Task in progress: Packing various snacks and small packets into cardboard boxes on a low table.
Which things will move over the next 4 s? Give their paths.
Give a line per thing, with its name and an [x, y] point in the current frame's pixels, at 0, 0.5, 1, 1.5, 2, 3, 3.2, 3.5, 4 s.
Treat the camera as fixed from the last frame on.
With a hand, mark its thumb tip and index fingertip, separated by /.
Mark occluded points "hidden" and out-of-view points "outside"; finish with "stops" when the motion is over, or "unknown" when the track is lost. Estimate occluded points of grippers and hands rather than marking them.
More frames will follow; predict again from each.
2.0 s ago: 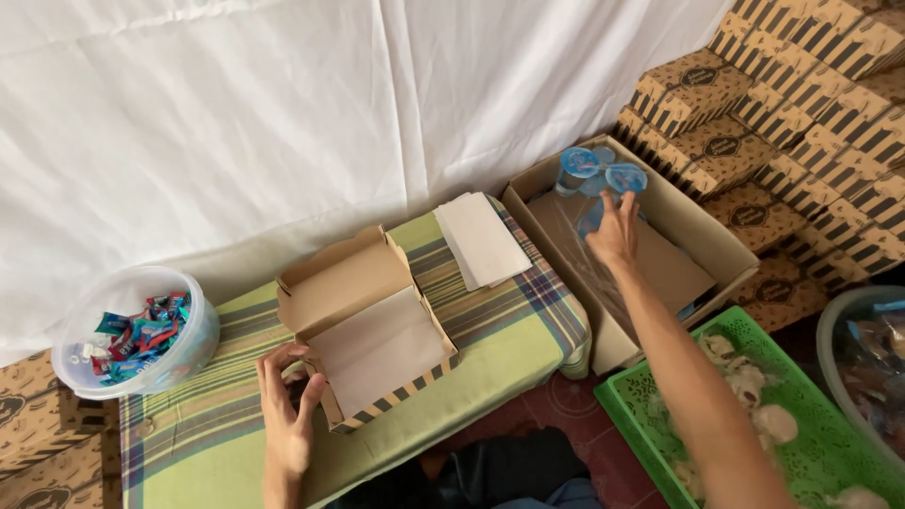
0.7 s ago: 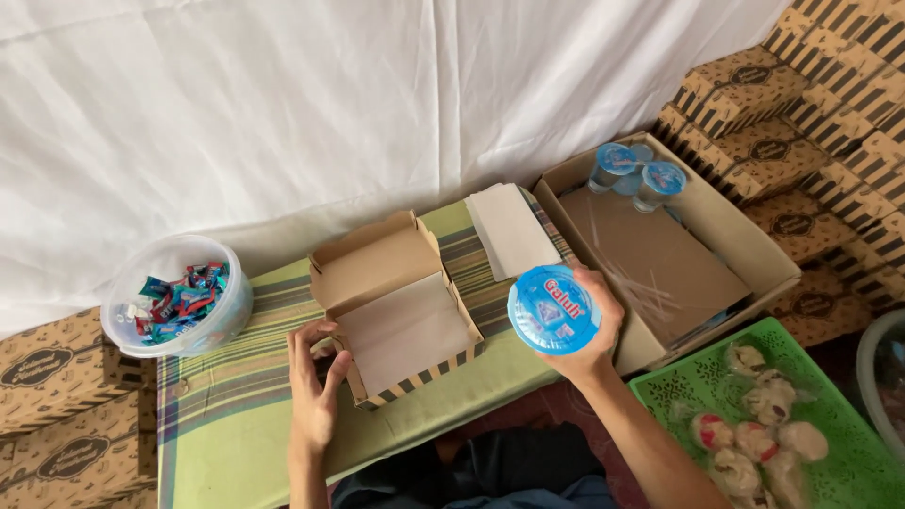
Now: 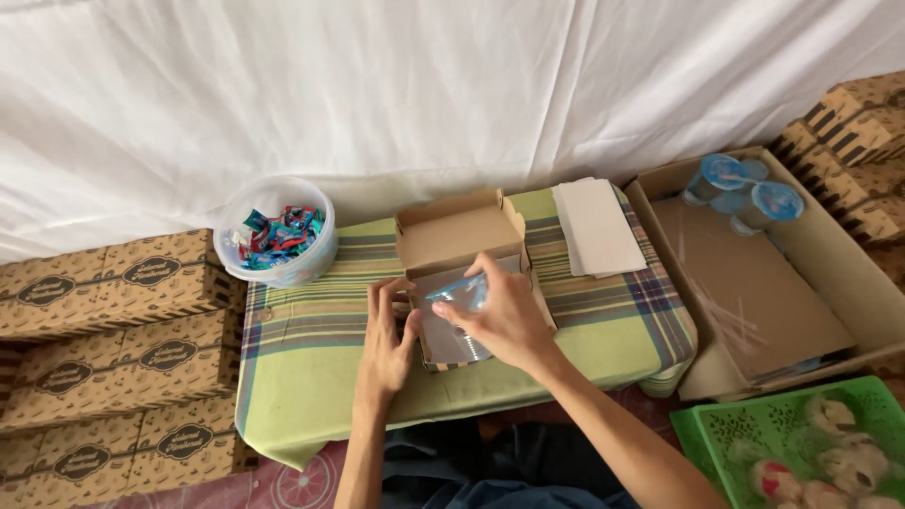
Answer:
sealed water cup with blue lid: [464, 311] [436, 321] [440, 327] stops
thin clear plastic straw: hidden hidden hidden hidden hidden [631, 283] [512, 299] [484, 288] [467, 275]
left hand: [421, 310]/[417, 288] [417, 313]/[415, 298] [418, 313]/[418, 301] [417, 313]/[416, 301] [419, 309]/[418, 296] [423, 318]/[419, 298] [466, 324]/[451, 294] [469, 294]/[468, 297] [438, 279]/[432, 283]
right hand: [437, 311]/[467, 283] [418, 317]/[451, 282] [441, 324]/[453, 288] [685, 266]/[695, 247] [740, 310]/[745, 314] [657, 269]/[665, 272] [551, 285]/[559, 293] [495, 287]/[499, 284] [496, 273]/[501, 267]

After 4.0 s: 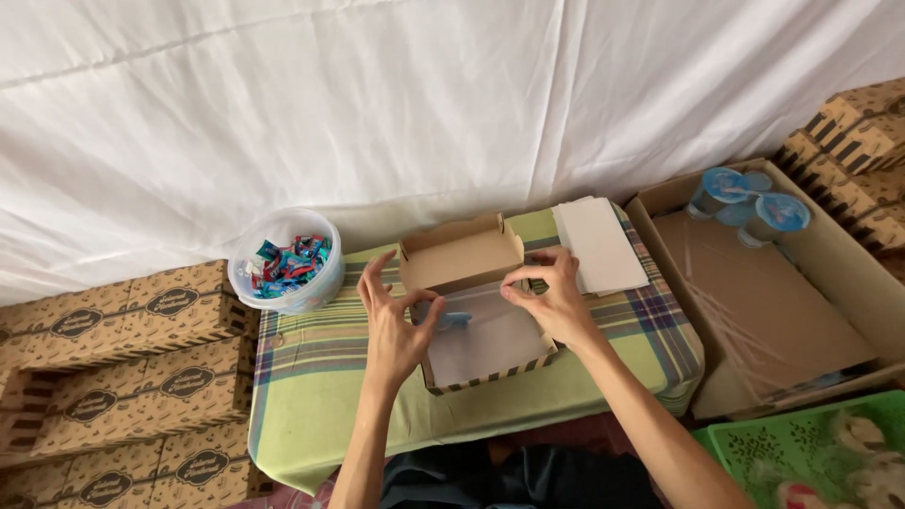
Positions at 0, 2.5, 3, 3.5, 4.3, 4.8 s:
blue Susu Vanila bun packet: hidden outside outside outside [578, 383] [515, 315]
right hand: [501, 293]/[506, 287] outside outside outside [591, 384]/[593, 372] [540, 338]/[552, 273]

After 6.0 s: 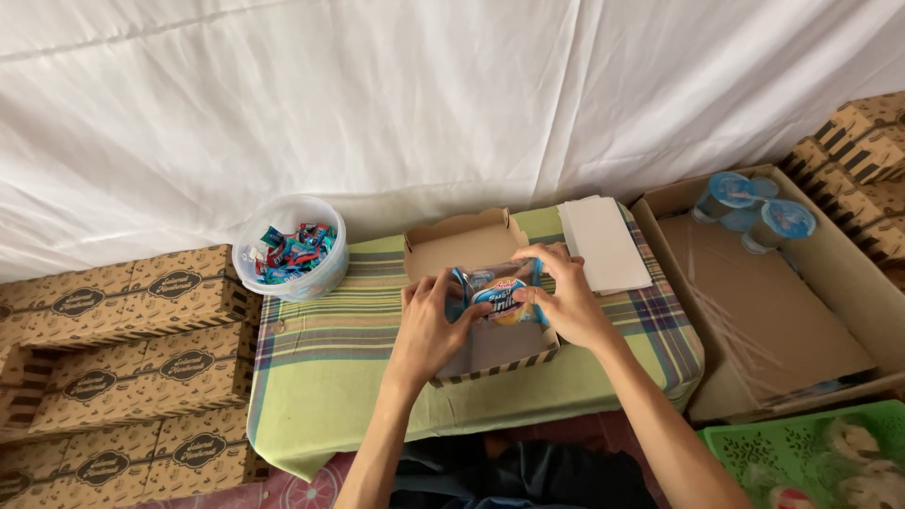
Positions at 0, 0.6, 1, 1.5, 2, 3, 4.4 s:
white and purple cupcake in clear wrap: [886, 495] [886, 495] [886, 495] [886, 495] [886, 495] [888, 504] [508, 323]
left hand: [494, 309]/[464, 282] [474, 304]/[474, 270] [466, 294]/[464, 283] [442, 285]/[441, 273] [408, 300]/[403, 289] [416, 304]/[412, 291] [416, 299]/[413, 285]
right hand: [511, 294]/[512, 262] [505, 294]/[515, 280] [500, 286]/[509, 277] [546, 284]/[556, 272] [815, 368]/[803, 363] [878, 508]/outside [518, 322]/[507, 296]

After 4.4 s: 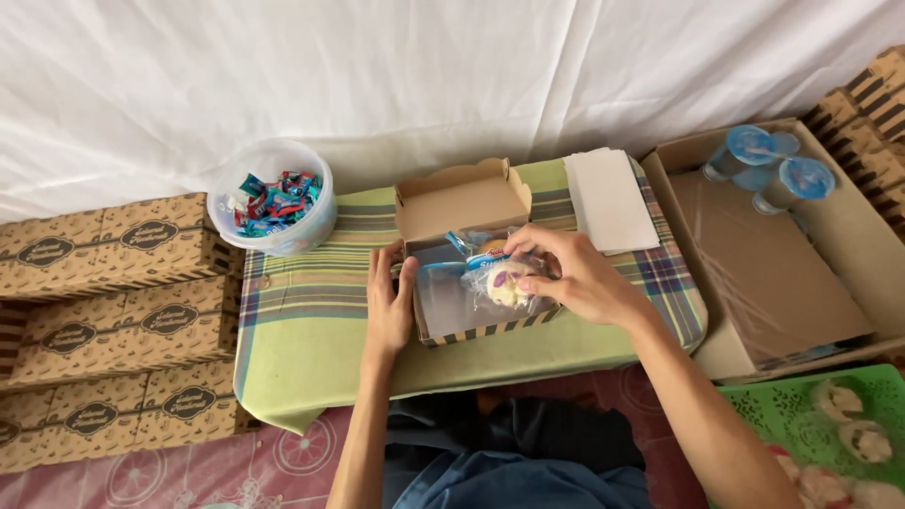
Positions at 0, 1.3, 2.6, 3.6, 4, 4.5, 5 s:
white and purple cupcake in clear wrap: [509, 284] [489, 277] [497, 277] [497, 274] [506, 299] stops
left hand: [411, 258]/[407, 243] [456, 254]/[458, 253] [466, 259]/[460, 253] [499, 283]/[484, 255] [502, 299]/[495, 287] [499, 295]/[490, 291] [478, 264]/[473, 238]
right hand: [520, 283]/[509, 255] [496, 302]/[508, 233] [526, 247]/[526, 260] [518, 267]/[501, 240] [528, 284]/[521, 283] [522, 278]/[518, 286] [538, 250]/[519, 228]

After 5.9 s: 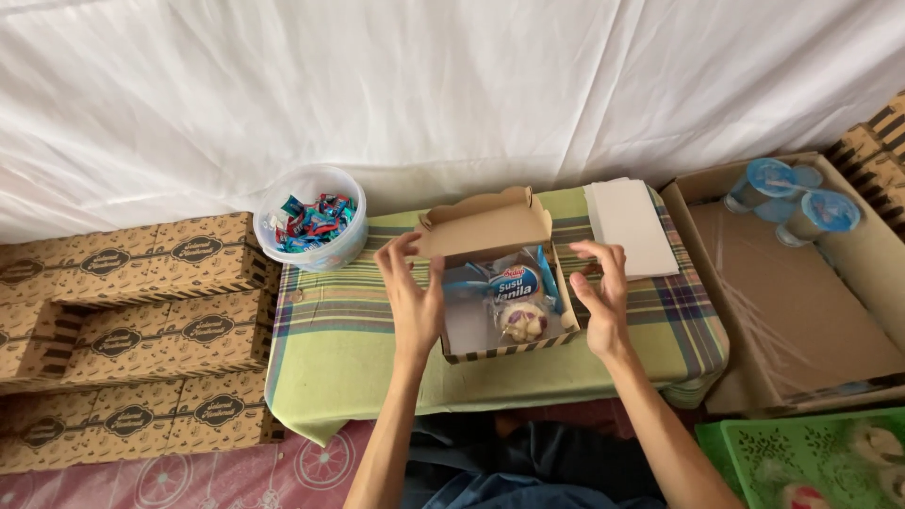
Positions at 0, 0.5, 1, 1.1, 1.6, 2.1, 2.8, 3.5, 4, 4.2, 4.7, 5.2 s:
patterned cardboard snack box: [498, 279] [498, 281] [500, 281] [501, 281] [501, 283] [495, 272] [499, 276] [509, 302] [513, 306] [508, 304] stops
left hand: [444, 258]/[427, 235] [434, 253]/[430, 235] [435, 259]/[435, 239] [434, 259]/[434, 239] [433, 261]/[433, 242] [437, 267]/[427, 244] [427, 280]/[421, 260] [426, 299]/[432, 281] [435, 348]/[435, 308] [470, 368]/[449, 322] [445, 371]/[452, 326] [493, 280]/[484, 244]
right hand: [569, 274]/[565, 248] [550, 287]/[538, 256] [551, 270]/[549, 250] [553, 270]/[549, 248] [557, 263]/[546, 243] [550, 274]/[532, 256] [568, 276]/[559, 239] [578, 275]/[553, 250] [602, 302]/[566, 259] [595, 334]/[568, 282] [563, 350]/[562, 300] [514, 287]/[497, 246]

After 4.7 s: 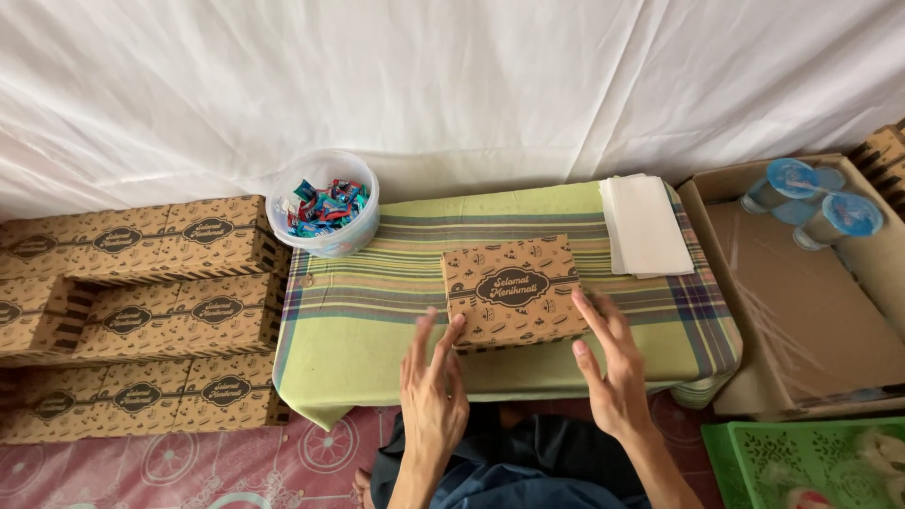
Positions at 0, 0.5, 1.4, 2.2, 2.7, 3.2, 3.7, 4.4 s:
patterned cardboard snack box: [513, 294] [513, 294] [509, 293] [347, 315] [120, 320] [120, 331] [89, 322] [73, 311]
left hand: [454, 362]/[462, 316] [505, 272]/[497, 235] [457, 308]/[442, 275] [363, 359]/[307, 359] [119, 337]/[93, 339] [158, 345]/[105, 349] [137, 349]/[113, 339] [119, 339]/[103, 327]
right hand: [575, 345]/[575, 295] [526, 280]/[510, 238] [553, 297]/[565, 249] [539, 326]/[529, 268] [514, 335]/[495, 299] stops

